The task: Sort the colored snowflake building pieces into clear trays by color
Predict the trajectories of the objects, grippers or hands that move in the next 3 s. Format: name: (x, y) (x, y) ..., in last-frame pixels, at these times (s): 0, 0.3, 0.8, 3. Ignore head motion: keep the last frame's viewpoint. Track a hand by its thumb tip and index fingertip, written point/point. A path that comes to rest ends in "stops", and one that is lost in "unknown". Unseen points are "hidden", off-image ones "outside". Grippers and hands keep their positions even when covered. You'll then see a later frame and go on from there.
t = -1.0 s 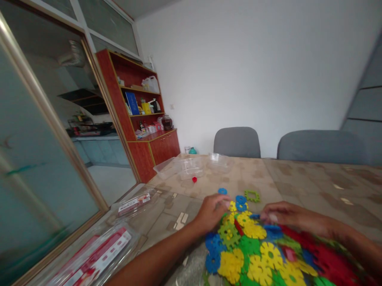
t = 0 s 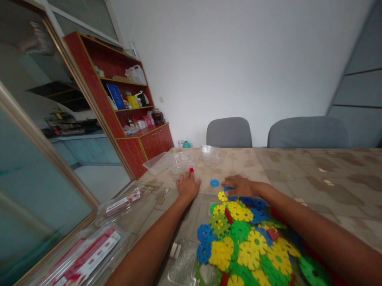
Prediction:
pile of colored snowflake pieces: (251, 242) (252, 245) (253, 239) (254, 258)
left hand: (199, 179)/(194, 173) (202, 181)/(201, 174) (207, 177)/(204, 173) (239, 219)/(242, 206)
right hand: (224, 196)/(219, 189) (232, 210)/(223, 207) (275, 194)/(266, 191) (298, 237)/(282, 227)

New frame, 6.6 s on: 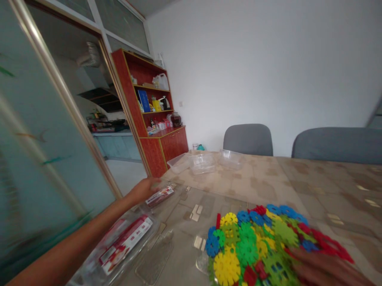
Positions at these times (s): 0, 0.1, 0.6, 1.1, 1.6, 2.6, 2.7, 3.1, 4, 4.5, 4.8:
clear plastic tray: (232, 161) (232, 161) (232, 161) (231, 159) (242, 164) (283, 179) (274, 178) (274, 179) (293, 190) (293, 185) (293, 185)
clear plastic tray: hidden hidden hidden hidden (238, 155) (281, 169) (275, 168) (278, 167) (284, 168) stops
left hand: (162, 188)/(164, 185) (178, 186)/(181, 184) (228, 165)/(233, 153) (230, 162)/(231, 155) (237, 174)/(236, 169) (269, 175)/(273, 172) (259, 171)/(259, 165) (259, 174)/(256, 168) (272, 184)/(270, 179) (217, 159)/(217, 153) (203, 159)/(201, 155)

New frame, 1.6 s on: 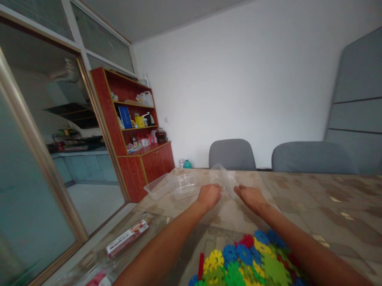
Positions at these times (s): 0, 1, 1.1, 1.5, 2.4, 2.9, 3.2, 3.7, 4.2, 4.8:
clear plastic tray: (227, 184) (266, 199) (258, 199) (259, 199) (278, 211) (278, 208) stops
clear plastic tray: (222, 175) (264, 188) (258, 187) (261, 185) (267, 186) stops
clear plastic tray: (184, 183) (184, 183) (184, 183) (184, 183) (184, 183) (187, 180) (187, 181) (232, 211) (233, 208) (233, 208)
left hand: (222, 196)/(221, 190) (254, 195)/(257, 191) (244, 191)/(243, 184) (244, 194)/(241, 187) (258, 205)/(255, 198) (200, 180)/(200, 173) (186, 181)/(183, 176) (222, 214)/(221, 216) (213, 203)/(215, 200) (192, 194)/(191, 188)
right hand: (238, 199)/(238, 194) (283, 191)/(286, 197) (275, 192)/(282, 197) (274, 198)/(275, 194) (286, 198)/(282, 196) (285, 199)/(277, 196) (272, 209)/(265, 208) (275, 208)/(269, 209) (263, 220)/(251, 215) (263, 219)/(251, 212)

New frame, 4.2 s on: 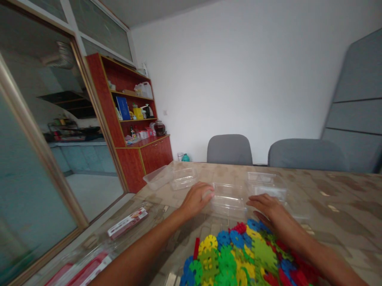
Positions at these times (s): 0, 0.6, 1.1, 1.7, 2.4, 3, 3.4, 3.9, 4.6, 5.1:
pile of colored snowflake pieces: (246, 256) (246, 256) (246, 256) (246, 256) (246, 256) (246, 256) (246, 256) (246, 256) (246, 256) (252, 269)
clear plastic tray: (183, 179) (186, 177) (219, 174) (229, 177) stops
clear plastic tray: (156, 177) (156, 177) (156, 177) (156, 177) (185, 178) (198, 180) (198, 184) stops
left hand: (209, 194)/(212, 191) (190, 185)/(189, 180) (217, 173)/(215, 169) (203, 173)/(201, 169) (195, 180)/(193, 176) (213, 181)/(211, 177) (232, 189)/(231, 183) (234, 192)/(234, 186) (232, 190)/(239, 187) (238, 256)/(238, 230)
right hand: (256, 210)/(245, 206) (256, 209)/(245, 202) (261, 203)/(252, 200) (263, 203)/(254, 202) (268, 201)/(260, 199) (297, 196)/(292, 191) (289, 200)/(285, 191) (271, 193)/(269, 186) (283, 197)/(274, 195) (283, 250)/(272, 234)

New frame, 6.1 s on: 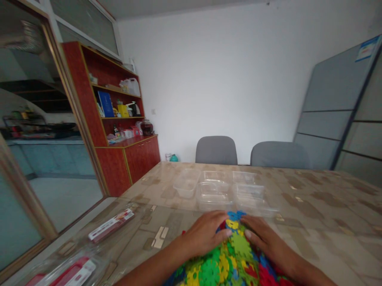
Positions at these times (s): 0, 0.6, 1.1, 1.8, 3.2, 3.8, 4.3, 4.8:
pile of colored snowflake pieces: (230, 254) (236, 254) (235, 254) (224, 259) outside outside outside outside
left hand: (231, 233)/(233, 221) (241, 247)/(240, 228) (239, 244)/(241, 231) (200, 210)/(204, 196) (207, 259)/(212, 242) outside/(234, 268) (204, 274)/(208, 234) outside/(217, 247)
right hand: (245, 233)/(239, 221) (247, 189)/(246, 183) (248, 185)/(245, 185) (244, 233)/(238, 227) (253, 252)/(239, 230) outside/(243, 251) (254, 267)/(239, 250) outside

